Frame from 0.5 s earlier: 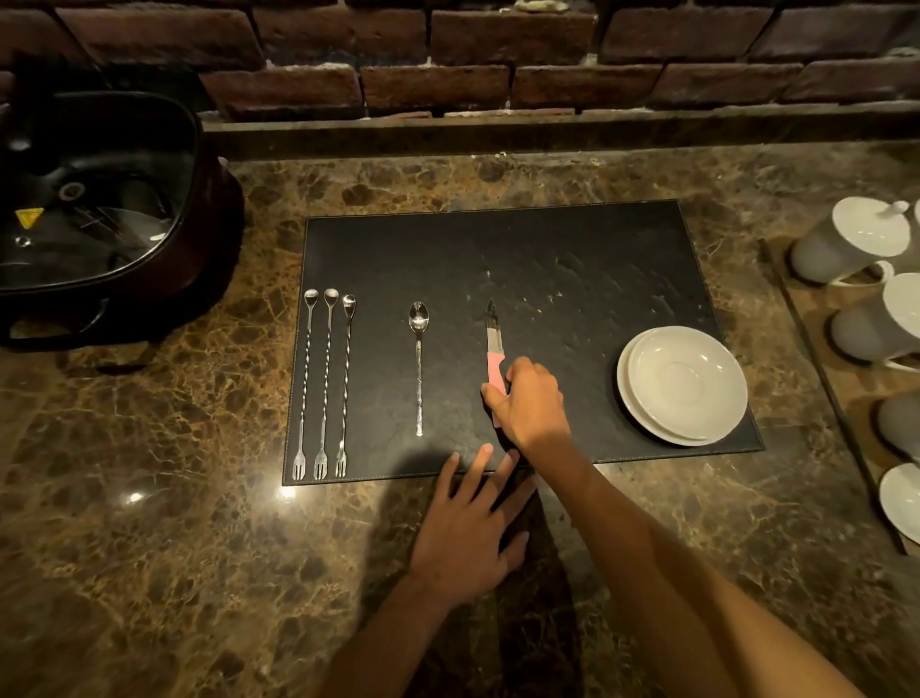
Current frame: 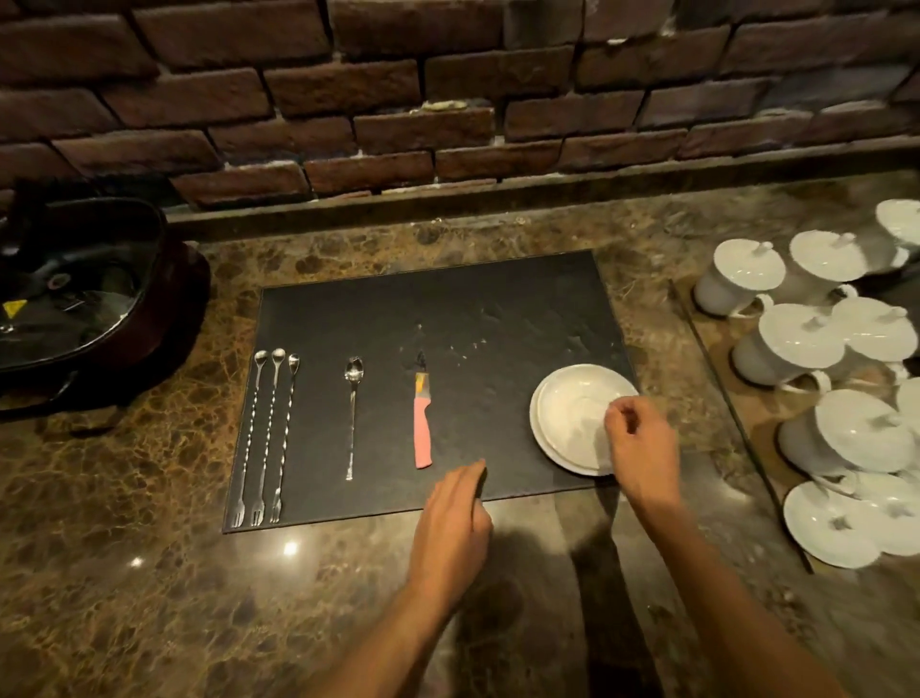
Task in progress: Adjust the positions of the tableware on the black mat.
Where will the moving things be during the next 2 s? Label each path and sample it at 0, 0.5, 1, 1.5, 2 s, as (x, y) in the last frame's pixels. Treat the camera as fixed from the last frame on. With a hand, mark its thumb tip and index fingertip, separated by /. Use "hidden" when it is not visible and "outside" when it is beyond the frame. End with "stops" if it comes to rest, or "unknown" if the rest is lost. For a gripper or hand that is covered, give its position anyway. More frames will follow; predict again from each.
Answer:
stack of white saucers: (586, 417) (592, 417) (581, 412) (528, 377) (529, 376)
left hand: (471, 506)/(479, 467) (547, 422)/(556, 395) (533, 421)/(544, 392) (480, 401)/(490, 369) (484, 391)/(491, 360)
right hand: (617, 412)/(606, 412) (646, 413)/(628, 394) (637, 406)/(625, 386) (583, 368)/(563, 351) (581, 358)/(564, 346)

